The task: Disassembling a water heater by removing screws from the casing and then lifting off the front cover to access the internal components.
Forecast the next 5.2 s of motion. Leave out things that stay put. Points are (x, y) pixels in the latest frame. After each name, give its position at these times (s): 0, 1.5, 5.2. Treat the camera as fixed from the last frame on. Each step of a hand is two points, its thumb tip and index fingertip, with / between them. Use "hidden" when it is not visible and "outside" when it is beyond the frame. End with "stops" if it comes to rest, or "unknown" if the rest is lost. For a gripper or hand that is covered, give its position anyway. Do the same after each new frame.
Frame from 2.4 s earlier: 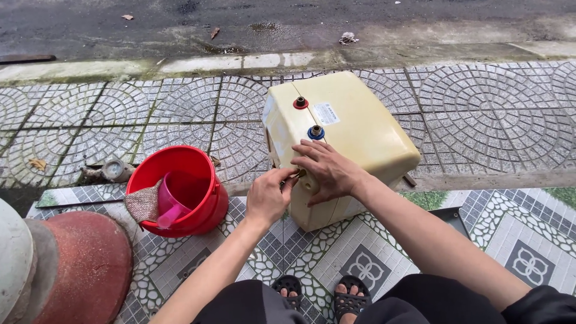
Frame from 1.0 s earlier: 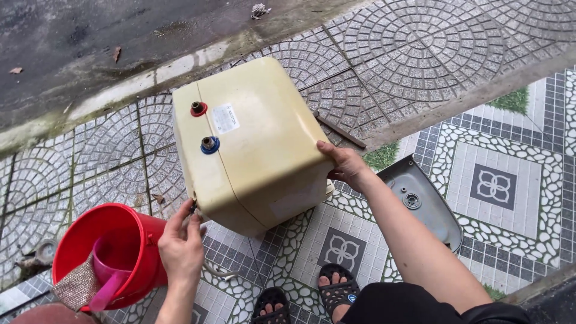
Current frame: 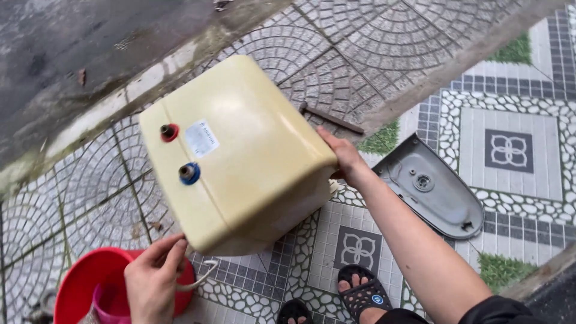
white power cord: (196, 281) (198, 299) (191, 232)
left hand: (182, 240)/(181, 233) (192, 232)/(190, 229) (180, 236)/(188, 250)
right hand: (318, 126)/(313, 145) (301, 125)/(310, 144) (354, 15)/outside

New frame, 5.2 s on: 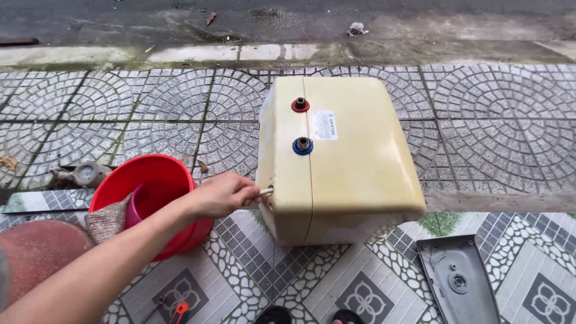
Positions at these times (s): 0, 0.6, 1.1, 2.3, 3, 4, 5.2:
cream water heater: (340, 157) (338, 158) (340, 160) (342, 160) (340, 153) (308, 169) (283, 169)
white power cord: (264, 193) (254, 194) (273, 203) (168, 267) hidden hidden (205, 285)
left hand: (254, 190)/(252, 206) (260, 195)/(259, 190) (276, 197)/(270, 214) (276, 201)/(269, 215) (290, 183)/(265, 162) (216, 217)/(234, 225) (225, 182)/(210, 161)
right hand: (566, 113)/(551, 82) (393, 176)/(413, 175) (414, 166)/(420, 166) (433, 181)/(411, 178) (421, 155)/(398, 163) (286, 206)/(300, 181) (429, 291)/(443, 291)

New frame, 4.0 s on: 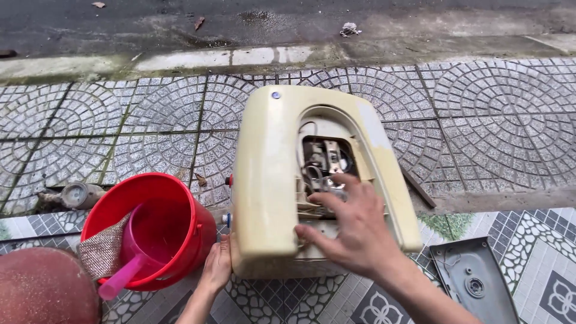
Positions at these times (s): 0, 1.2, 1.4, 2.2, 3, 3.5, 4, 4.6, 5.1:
cream water heater: (320, 180) (297, 183) (301, 184) stops
grey-beige heater front cover: (473, 283) (473, 283) (483, 291) (426, 269) stops
small black cable clamp: hidden hidden hidden (409, 314) (399, 314) (410, 256) (391, 254) (283, 245) (286, 234)
left hand: (223, 234)/(241, 240) (236, 201)/(216, 177) (240, 201)/(223, 177) (250, 202)/(230, 183) (267, 156)/(247, 143) (264, 154)/(246, 143) (265, 156)/(247, 143) (266, 151)/(250, 142) (259, 152)/(249, 143)
right hand: (304, 224)/(315, 195) (446, 297)/(459, 296) (451, 293)/(450, 294) (419, 310)/(417, 297) (402, 320)/(404, 317) (410, 262)/(410, 259) (391, 263)/(390, 259) (294, 243)/(284, 237) (453, 199)/(457, 200)

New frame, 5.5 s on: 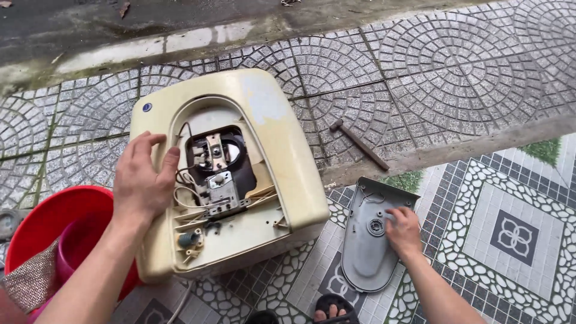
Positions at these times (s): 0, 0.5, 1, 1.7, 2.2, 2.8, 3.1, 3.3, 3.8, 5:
thin white wire piece: (373, 196) (373, 196) (373, 196) (365, 183) (238, 154) stops
right hand: (386, 217)/(386, 210) (350, 227)/(346, 222) (380, 199)/(383, 193) (371, 182)/(366, 176) (329, 146)/(333, 130) (423, 189)/(419, 201) (380, 228)/(383, 225) (389, 202)/(392, 195) (383, 194)/(382, 194) (376, 217)/(386, 225)

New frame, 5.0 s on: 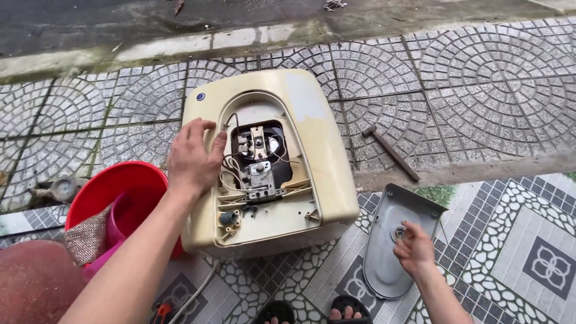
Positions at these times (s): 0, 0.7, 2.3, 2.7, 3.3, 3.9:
grey-beige heater front cover: (400, 240) (419, 184) (237, 137) (258, 171) (250, 167) (250, 173)
left hand: (223, 132)/(212, 127) (223, 133)/(213, 128) (252, 233)/(243, 194) (186, 230)/(200, 176) (241, 202)/(210, 166) (269, 248)/(215, 175)
right hand: (401, 227)/(410, 236) (410, 209)/(422, 216) (339, 110)/(331, 148) (295, 109)/(296, 133) (294, 255)/(299, 204) (295, 237)/(302, 197)

